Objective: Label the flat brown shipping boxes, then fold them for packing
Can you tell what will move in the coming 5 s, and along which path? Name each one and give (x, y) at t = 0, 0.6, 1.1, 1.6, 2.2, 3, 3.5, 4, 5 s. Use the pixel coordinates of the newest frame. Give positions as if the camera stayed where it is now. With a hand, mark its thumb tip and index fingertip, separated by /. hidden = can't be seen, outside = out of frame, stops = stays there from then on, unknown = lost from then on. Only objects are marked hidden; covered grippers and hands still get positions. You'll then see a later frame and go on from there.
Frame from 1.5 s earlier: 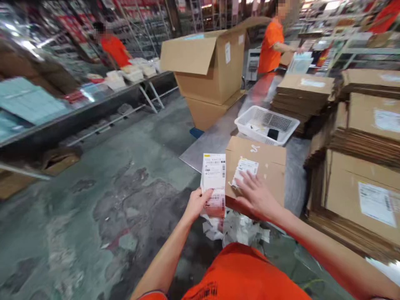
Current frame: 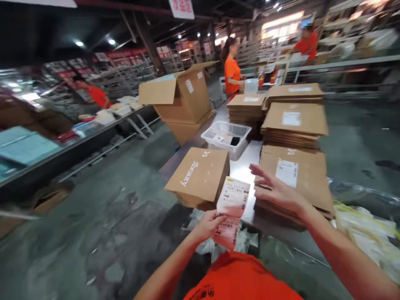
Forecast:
strip of shipping labels: (231, 212) (193, 208) (185, 198) (164, 189) (199, 197) (181, 201) (171, 186) (198, 203) (187, 208)
flat brown shipping box: (200, 173) (200, 173) (200, 173) (200, 173) (284, 171) (268, 167) (268, 167) hidden hidden
flat brown shipping box: hidden hidden hidden hidden (193, 171) (193, 171) (193, 171) (280, 166) (273, 167)
white shipping label: hidden hidden hidden (193, 171) (277, 170) (277, 170) (277, 170) hidden hidden
white shipping label: hidden hidden hidden hidden hidden (194, 173) (192, 173) (279, 167) (277, 167)
left hand: (230, 217)/(232, 220) (184, 207)/(185, 200) (180, 192)/(177, 201) (161, 191)/(167, 195) (195, 200)/(197, 210) (178, 204)/(179, 207) (168, 190)/(171, 187) (193, 207)/(196, 214) (185, 209)/(186, 211)
right hand: (254, 188)/(251, 166) (190, 195)/(195, 203) (188, 175)/(192, 179) (180, 181)/(182, 171) (296, 172)/(309, 170) (195, 167)/(199, 167) (189, 183)/(191, 173) (300, 173)/(306, 171) (198, 170)/(201, 169)

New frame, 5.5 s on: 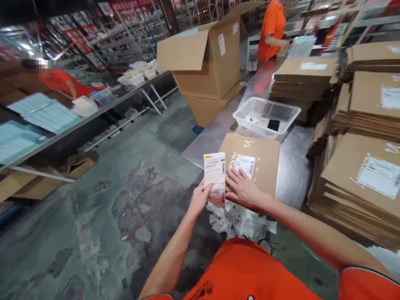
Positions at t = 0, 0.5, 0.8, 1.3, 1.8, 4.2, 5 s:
strip of shipping labels: (214, 178) (263, 204) (286, 218) (241, 201) (234, 207) hidden (228, 205)
flat brown shipping box: (250, 167) (392, 176) (357, 168) (357, 168) (357, 168) hidden hidden
white shipping label: (244, 167) (395, 177) outside hidden hidden hidden hidden
left hand: (213, 183)/(213, 182) (264, 211)/(260, 213) (281, 226)/(270, 231) (235, 195)/(226, 202) (222, 200)/(218, 184) unknown
right hand: (229, 186)/(228, 172) outside (309, 197)/(297, 187) (247, 165)/(247, 168) (237, 187)/(238, 194) (318, 189)/(307, 175) (246, 155)/(247, 157)

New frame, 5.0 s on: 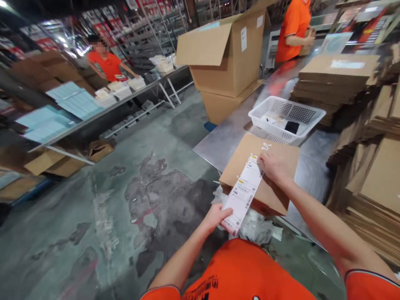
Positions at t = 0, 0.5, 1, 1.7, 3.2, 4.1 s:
strip of shipping labels: (237, 207) (226, 183) (267, 211) (251, 205) (288, 225) hidden
flat brown shipping box: (261, 171) (261, 171) (295, 174) (398, 183) hidden hidden
white shipping label: (251, 173) (252, 171) (290, 176) outside hidden hidden
left hand: (234, 210)/(229, 215) (225, 184)/(228, 183) (268, 220)/(262, 224) (253, 191)/(244, 198) (289, 237)/(276, 242) unknown
right hand: (260, 158)/(261, 160) (238, 192)/(238, 177) unknown

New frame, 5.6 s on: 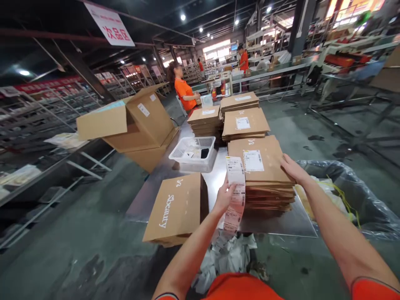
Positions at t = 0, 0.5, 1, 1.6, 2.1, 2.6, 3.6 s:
strip of shipping labels: (235, 192) (220, 217) (172, 238) (142, 230) (157, 235) (185, 238) (139, 238)
flat brown shipping box: (258, 160) (252, 154) (252, 154) (252, 154) (252, 154) hidden hidden
flat brown shipping box: (175, 206) (175, 206) (175, 206) (175, 206) (218, 171) (258, 151) (258, 151)
white shipping label: hidden hidden hidden (169, 201) (197, 181) (225, 161) hidden
left hand: (237, 183)/(239, 179) (219, 228)/(224, 224) (167, 231)/(166, 242) (138, 237)/(145, 237) (153, 245)/(162, 249) (182, 247)/(188, 245) (133, 245)/(142, 248)
right hand: (278, 160)/(279, 156) (217, 196)/(218, 191) (168, 213)/(174, 217) (158, 224)/(158, 212) (224, 178)/(228, 178) (178, 217)/(184, 214) (157, 225)/(157, 212)

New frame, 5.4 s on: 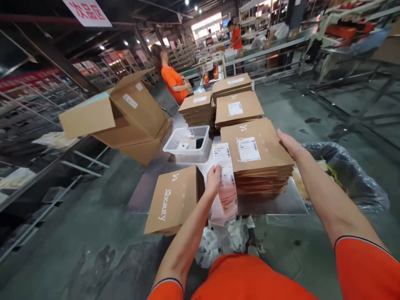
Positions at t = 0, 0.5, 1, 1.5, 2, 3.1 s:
strip of shipping labels: (224, 179) (225, 193) (208, 192) (166, 241) (169, 229) (166, 224)
flat brown shipping box: (173, 198) (173, 198) (173, 198) (173, 198) (173, 198) (237, 145)
white shipping label: hidden hidden hidden hidden (167, 198) (230, 149)
left hand: (221, 165)/(222, 168) (218, 170)/(219, 177) (208, 199)/(214, 202) (160, 235)/(166, 223) (167, 234)/(170, 239) (160, 231)/(169, 234)

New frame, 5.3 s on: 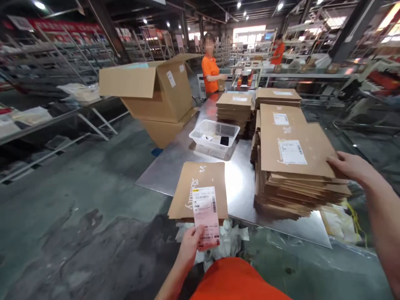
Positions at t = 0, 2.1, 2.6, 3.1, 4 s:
strip of shipping labels: (206, 217) (265, 190) (282, 194) (238, 220) (167, 214)
flat brown shipping box: (200, 185) hidden (331, 166) (301, 161) hidden
white shipping label: hidden hidden (317, 165) (294, 159) hidden
left hand: (206, 225)/(208, 229) (275, 166)/(270, 169) (291, 181)/(288, 178) (238, 228)/(238, 224) (164, 223)/(168, 224)

